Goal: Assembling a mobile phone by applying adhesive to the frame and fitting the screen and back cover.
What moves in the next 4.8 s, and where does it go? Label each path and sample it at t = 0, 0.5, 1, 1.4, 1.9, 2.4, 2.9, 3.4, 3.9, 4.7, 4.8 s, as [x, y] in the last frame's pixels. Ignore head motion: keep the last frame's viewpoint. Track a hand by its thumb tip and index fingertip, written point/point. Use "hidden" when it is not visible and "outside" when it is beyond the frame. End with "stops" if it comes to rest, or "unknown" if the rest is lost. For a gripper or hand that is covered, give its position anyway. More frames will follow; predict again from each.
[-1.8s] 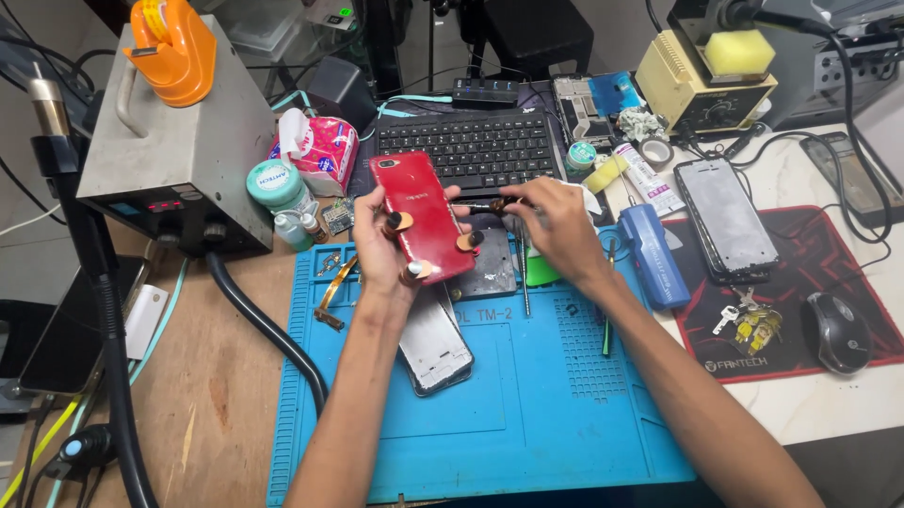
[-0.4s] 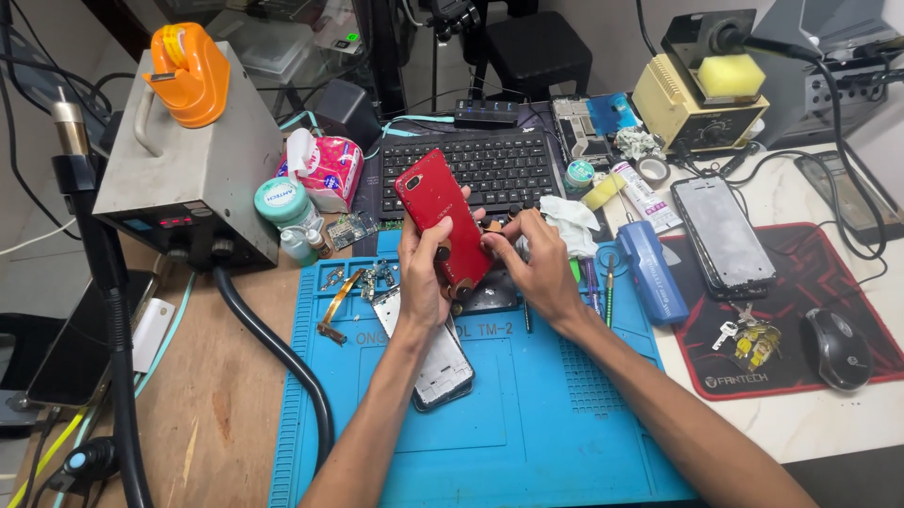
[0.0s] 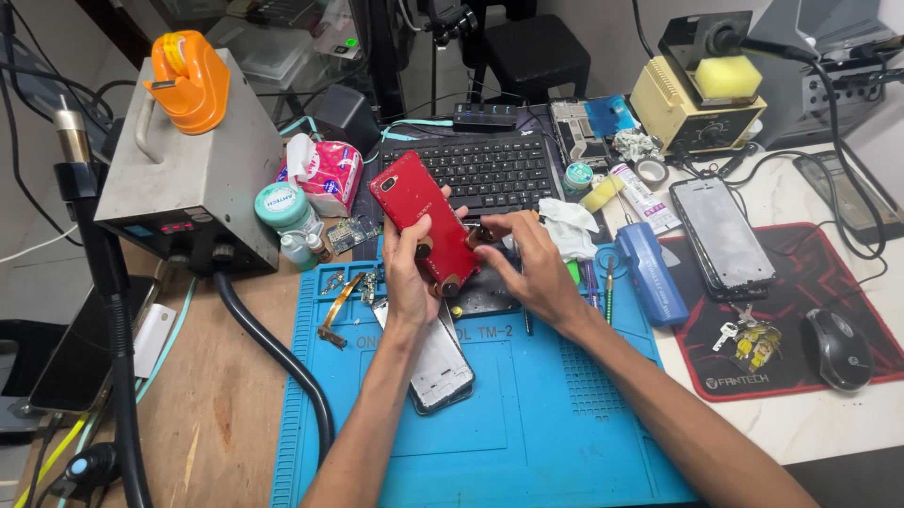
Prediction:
red smartphone: [425, 222] [432, 223] [419, 216] [387, 212] [402, 215] [454, 205] [512, 240] [500, 270] [503, 239] [484, 233] [483, 229]
black clamp with orange pads: [422, 248] [430, 251] [416, 247] [384, 241] [393, 241] [453, 241] [542, 265] [534, 273] [515, 250] [502, 248] [502, 245]
black clamp with orange pads: [448, 286] [453, 289] [441, 285] [418, 276] [428, 277] [490, 258] [502, 242] [514, 226] [526, 210] [514, 202] [514, 203]
left hand: [426, 216]/[419, 182] [438, 218]/[426, 182] [424, 217]/[412, 179] [386, 207]/[374, 174] [388, 205]/[389, 179] [441, 210]/[456, 202] [506, 261]/[513, 253] [520, 282]/[523, 266] [499, 272]/[508, 194] [491, 265]/[492, 198] [488, 264]/[488, 201]
right hand: [479, 250]/[482, 221] [490, 244]/[474, 230] [490, 243]/[486, 229] [483, 234]/[479, 223] [481, 244]/[466, 224] [512, 216]/[506, 208] [563, 187]/[560, 169] [527, 201]/[534, 186] [545, 202]/[538, 232] [523, 209]/[528, 196] [519, 212]/[525, 194]

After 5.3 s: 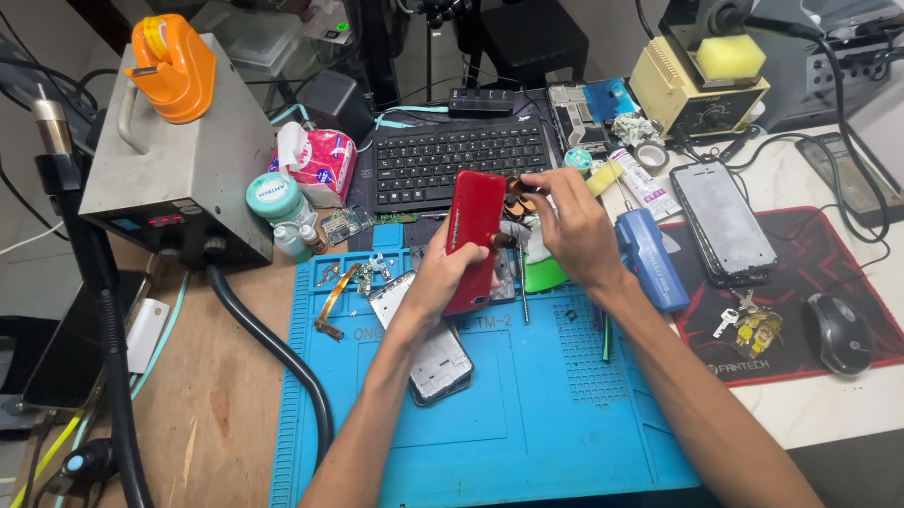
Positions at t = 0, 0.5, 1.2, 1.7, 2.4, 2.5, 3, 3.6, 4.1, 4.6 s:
red smartphone: [472, 240] [443, 227] [444, 228] [442, 229] [447, 232] [453, 234] [468, 240] [470, 240] [481, 246] [487, 248]
black clamp with orange pads: [504, 240] [478, 220] [480, 221] [478, 221] [483, 222] [487, 224] [503, 233] [504, 234] [517, 242] [522, 246]
black clamp with orange pads: [518, 186] [533, 193] [520, 201] [523, 203] stops
white tissue: [537, 240] [537, 240] [537, 240] [537, 240] [537, 240] [537, 240] [582, 194] [634, 170] [623, 165] [631, 176]
left hand: [487, 250]/[490, 213] [470, 229]/[456, 212] [471, 230]/[457, 214] [466, 232]/[454, 216] [474, 232]/[460, 215] [480, 236]/[468, 219] [497, 243]/[482, 225] [486, 245]/[497, 234] [516, 250]/[500, 230] [524, 253]/[503, 234]
right hand: [528, 190]/[525, 178] [545, 195]/[538, 187] [532, 207]/[520, 190] [534, 207]/[528, 193] [619, 140]/[619, 139] [599, 157]/[598, 152] [574, 195]/[590, 208] [628, 156]/[675, 138] [610, 173]/[623, 168] [585, 195]/[572, 164]

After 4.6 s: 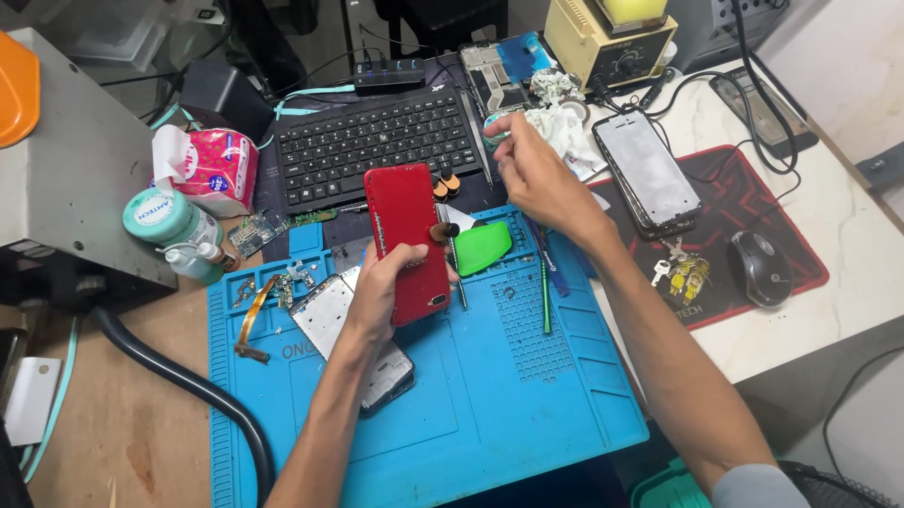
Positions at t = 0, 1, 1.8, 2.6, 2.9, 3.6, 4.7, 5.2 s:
red smartphone: [407, 240] [389, 237] [367, 230] [354, 228] [373, 228] [381, 232] [373, 230] [369, 229]
black clamp with orange pads: [444, 231] [430, 222] [418, 209] [403, 205] [420, 205] [427, 208] [417, 206] [420, 202]
left hand: [443, 241]/[425, 220] [418, 236]/[415, 213] [402, 229]/[409, 209] [388, 223]/[393, 203] [408, 234]/[412, 212] [411, 226]/[404, 210] [407, 223]/[402, 208] [398, 223]/[395, 210]
right hand: [507, 165]/[489, 133] [486, 177]/[466, 165] [414, 210]/[434, 217] [411, 217]/[419, 206] [416, 207]/[430, 210] [424, 218]/[429, 196] [417, 226]/[426, 193] [422, 207]/[417, 188]

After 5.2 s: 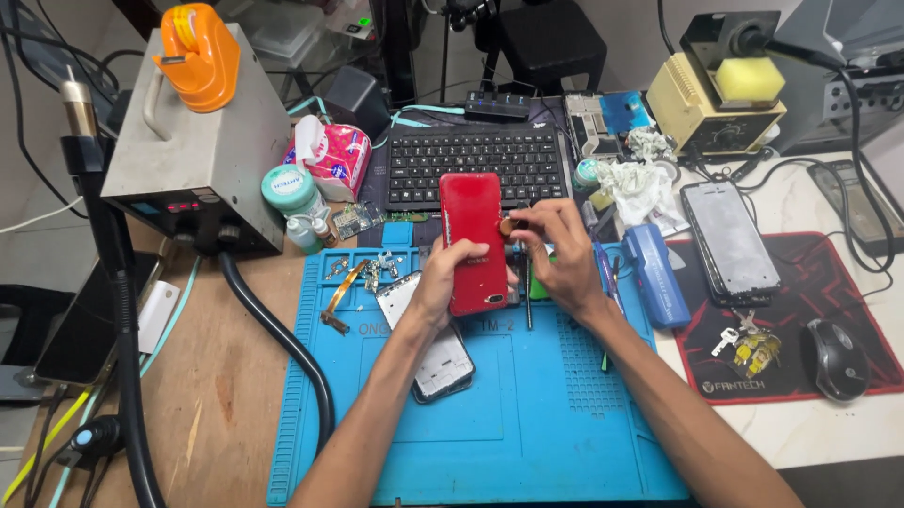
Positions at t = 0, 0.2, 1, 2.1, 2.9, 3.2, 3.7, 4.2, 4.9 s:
red smartphone: [473, 240] [437, 223] [391, 212] [686, 284] outside outside outside stops
black clamp with orange pads: [511, 226] [535, 200] hidden [463, 227] stops
white tissue: [640, 190] [640, 190] [640, 190] [640, 190] [640, 190] [640, 190] [640, 190] [643, 143] [650, 143]
left hand: [496, 240]/[487, 228] [455, 227]/[465, 206] [412, 207]/[406, 194] [622, 289]/[654, 293] outside [847, 321]/[852, 314] [617, 168]/[629, 154] [599, 157]/[611, 147] [593, 160]/[601, 147]
right hand: [514, 230]/[513, 213] [540, 203]/[542, 191] [459, 226]/[458, 217] [661, 325]/[680, 258] [883, 336]/outside [880, 327]/outside [770, 229]/[785, 197] [661, 140]/[656, 129] [606, 209]/[604, 183]

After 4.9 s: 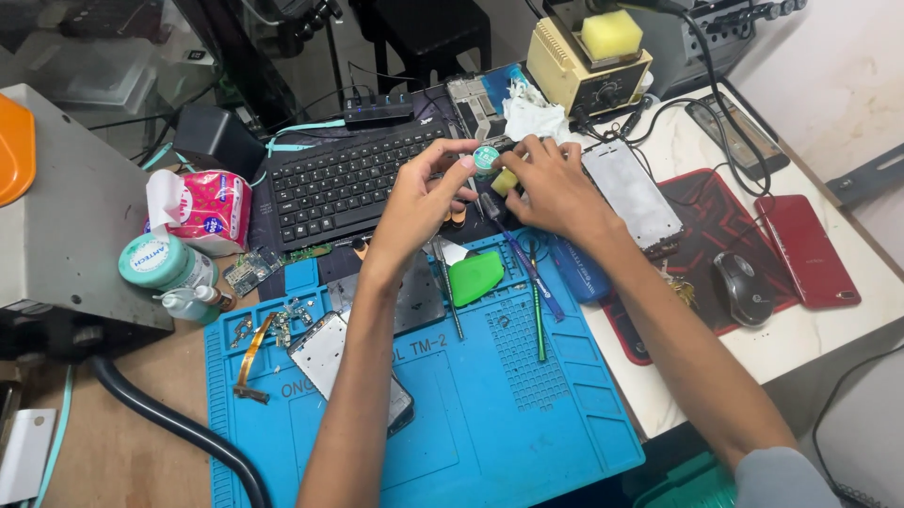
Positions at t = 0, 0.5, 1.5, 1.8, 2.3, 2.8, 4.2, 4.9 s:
white and purple glue tube: [554, 174] [554, 174] [554, 174] [554, 174] [554, 174] [554, 174] [545, 140] [506, 294]
black tweezers: hidden hidden [528, 194] [531, 175] [623, 128] [670, 156] [666, 177] [666, 177]
blue rotary tool: [579, 268] [579, 260] [615, 291] stops
left hand: [473, 159]/[481, 141] [483, 167]/[489, 149] [438, 167]/[442, 158] [436, 162]/[443, 154] [488, 187]/[497, 180] [570, 218]/[575, 212] [427, 151]/[441, 143] [473, 172]/[481, 156]
right hand: [512, 194]/[503, 168] [531, 233]/[550, 163] [543, 194]/[536, 184] [544, 180]/[545, 168] [590, 121]/[608, 120] [675, 162]/[688, 174] [543, 154]/[556, 122] [517, 192]/[511, 170]

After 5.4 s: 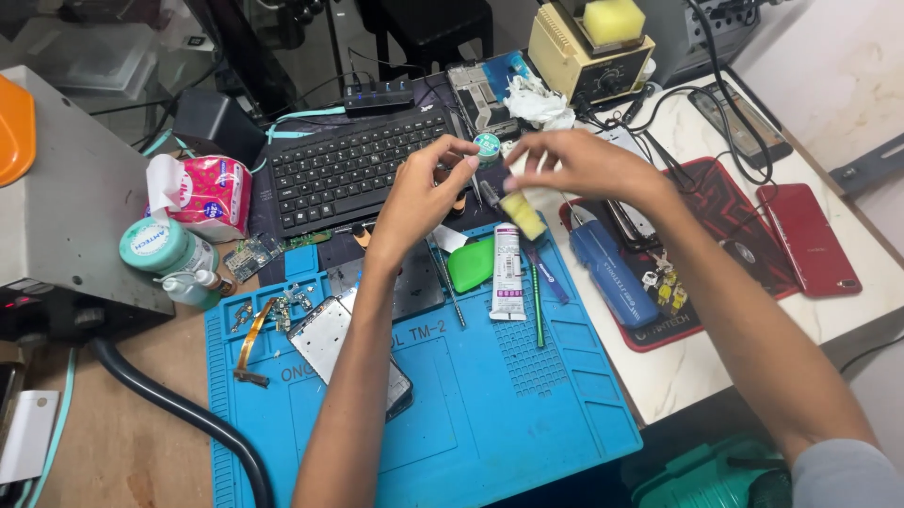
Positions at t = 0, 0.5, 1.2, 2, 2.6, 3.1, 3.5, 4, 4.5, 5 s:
white tissue: [538, 104] [538, 104] [524, 99] [471, 195] [498, 192] [483, 282] [473, 343] [463, 407] stops
small yellow sponge: [523, 214] [552, 205] stops
left hand: [474, 162]/[482, 148] [473, 161]/[481, 146] [479, 163]/[486, 147] [440, 137]/[477, 143] [423, 127]/[495, 135] [461, 127]/[483, 129] [444, 144]/[434, 126] [420, 141]/[417, 114] [411, 138]/[407, 109] [417, 139]/[410, 109]
right hand: [508, 192]/[508, 170] [509, 150]/[505, 147] [541, 117]/[535, 115] [445, 187]/[440, 177] [459, 172]/[450, 173] [524, 150]/[519, 207] [429, 321]/[474, 344] [464, 206]/[472, 194] [478, 180]/[488, 169] [449, 211]/[433, 189]

